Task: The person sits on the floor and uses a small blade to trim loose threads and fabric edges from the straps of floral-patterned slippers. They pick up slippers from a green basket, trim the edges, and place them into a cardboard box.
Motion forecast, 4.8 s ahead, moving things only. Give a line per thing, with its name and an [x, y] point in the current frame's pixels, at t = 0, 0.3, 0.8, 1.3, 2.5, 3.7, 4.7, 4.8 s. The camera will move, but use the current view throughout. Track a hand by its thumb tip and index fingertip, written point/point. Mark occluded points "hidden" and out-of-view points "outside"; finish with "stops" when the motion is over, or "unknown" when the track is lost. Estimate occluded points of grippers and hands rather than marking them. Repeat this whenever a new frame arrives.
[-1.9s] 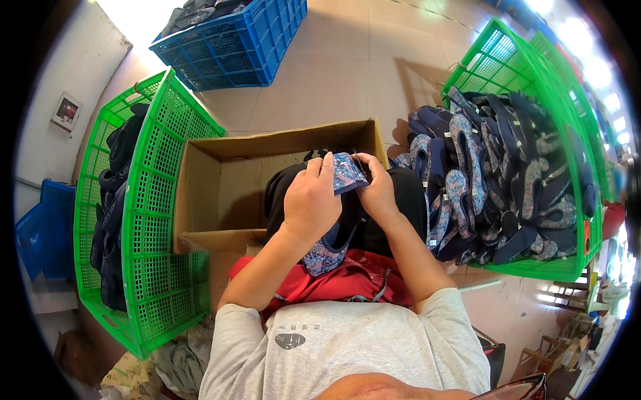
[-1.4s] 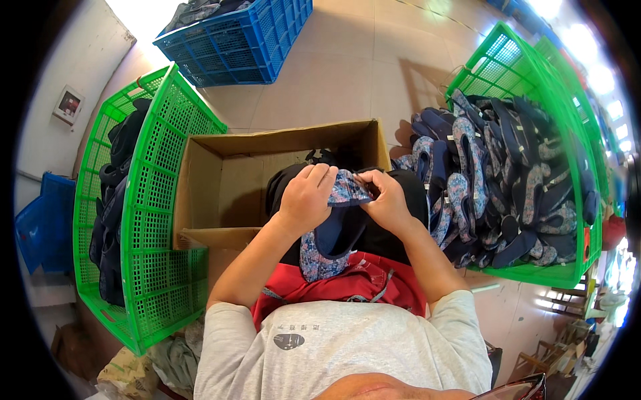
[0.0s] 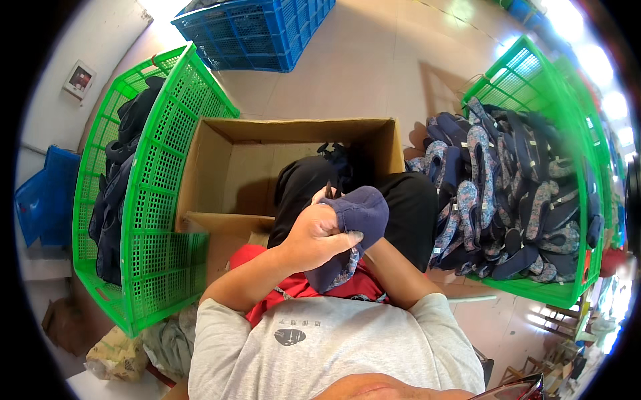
navy slipper with floral sole: [344, 238] [320, 220] [315, 215] [320, 216] [318, 217] [316, 220] [315, 226] [315, 226]
small black thread snips: [332, 190] [340, 195] [351, 201] [355, 209] [351, 215] [370, 197] [348, 178] [348, 178]
left hand: [351, 240]/[361, 231] [316, 196]/[323, 185] [318, 187]/[313, 192] [319, 206]/[317, 188] [303, 180]/[309, 164] [321, 167]/[319, 163] [333, 162]/[333, 161] [333, 161]/[332, 161]
right hand: [340, 196]/[327, 197] [318, 202]/[310, 193] [333, 213]/[338, 204] [336, 220]/[346, 214] [337, 225]/[344, 222] [362, 200]/[365, 189] [347, 182]/[349, 176] [347, 181]/[349, 176]

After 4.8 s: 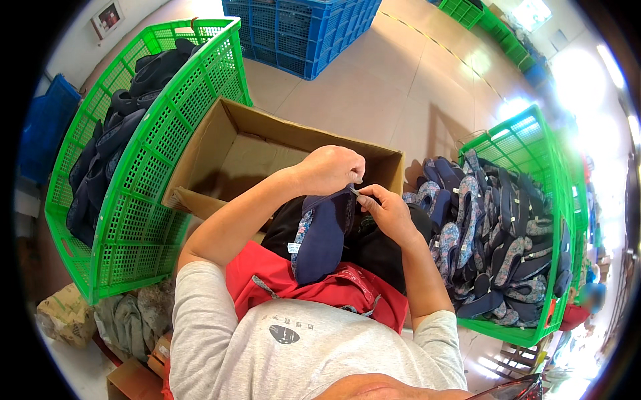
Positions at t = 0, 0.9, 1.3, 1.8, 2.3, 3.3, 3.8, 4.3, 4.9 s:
navy slipper with floral sole: [322, 232] [322, 230] [328, 227] [321, 228] [319, 224] [321, 224] [319, 211] [318, 199] [317, 199]
small black thread snips: [361, 195] [356, 191] [375, 195] [364, 218] [360, 218] [359, 221] stops
left hand: [354, 177]/[353, 176] [360, 169]/[357, 169] [364, 158]/[360, 155] [386, 158]/[385, 156] [368, 150]/[370, 148] [308, 180]/[310, 181] [315, 190]/[312, 172] [295, 178]/[287, 170] [300, 183]/[292, 172]
right hand: [361, 198]/[360, 194] [355, 195]/[362, 192] [367, 198]/[372, 191] [352, 220]/[349, 216] [350, 220]/[345, 216] [350, 223]/[346, 221] [355, 229]/[350, 219] [357, 231]/[352, 219] [356, 225]/[351, 217]

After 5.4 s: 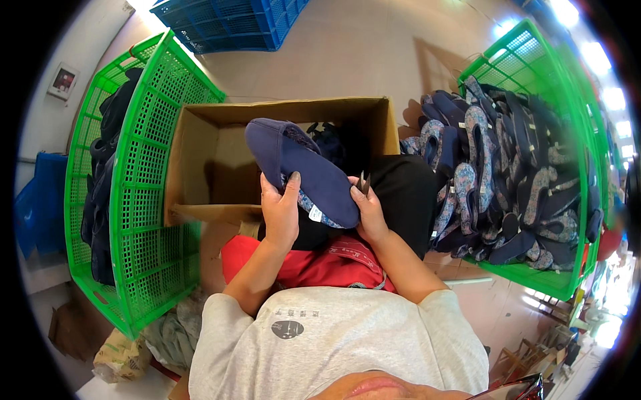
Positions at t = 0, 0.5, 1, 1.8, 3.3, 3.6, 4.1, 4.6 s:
navy slipper with floral sole: [303, 173] [309, 170] [326, 158] [310, 212] [305, 209] [302, 210] [305, 220] [306, 221]
small black thread snips: [364, 184] [370, 184] [369, 191] [379, 186] [321, 182] [307, 185] [280, 186] [281, 185]
left hand: [294, 174]/[284, 160] [300, 180]/[287, 159] [339, 219]/[321, 188] [281, 158]/[289, 160] [248, 160]/[250, 162] [253, 161]/[254, 163] [268, 163]/[263, 164] [269, 163]/[262, 162]
right hand: [353, 187]/[346, 179] [359, 186]/[351, 175] [352, 194]/[356, 170] [362, 193]/[361, 163] [314, 190]/[321, 180] [305, 195]/[310, 181] [285, 196]/[292, 183] [284, 192]/[290, 181]

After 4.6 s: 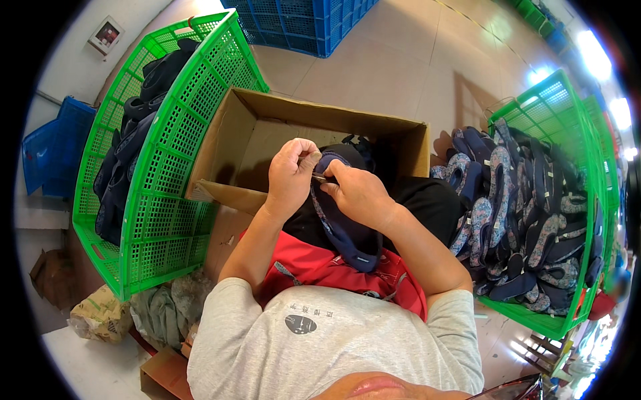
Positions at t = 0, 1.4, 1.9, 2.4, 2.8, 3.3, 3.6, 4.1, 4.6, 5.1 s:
navy slipper with floral sole: [340, 218] [343, 205] [352, 203] [373, 194] [390, 180] [394, 165] [382, 182] [378, 180] [381, 185] [375, 177]
small black thread snips: [324, 179] [335, 229] [387, 202] [396, 201] [426, 205] [456, 191] [450, 198] [446, 194] [443, 199] [433, 200]
left hand: [318, 156]/[312, 154] [372, 135]/[372, 132] [317, 161]/[321, 160] [365, 190]/[362, 178] [389, 198]/[386, 169] [395, 200]/[417, 191] [403, 61]/[403, 31] [360, 32]/[355, 32] [395, 194]/[382, 194] [382, 185]/[379, 181]
right hand: [326, 186]/[334, 177] [329, 242]/[323, 225] [378, 204]/[370, 201] [386, 203]/[378, 198] [415, 205]/[410, 198] [455, 191]/[443, 183] [435, 191]/[432, 187] [436, 189]/[429, 187] [433, 196]/[423, 192] [422, 194]/[418, 190]

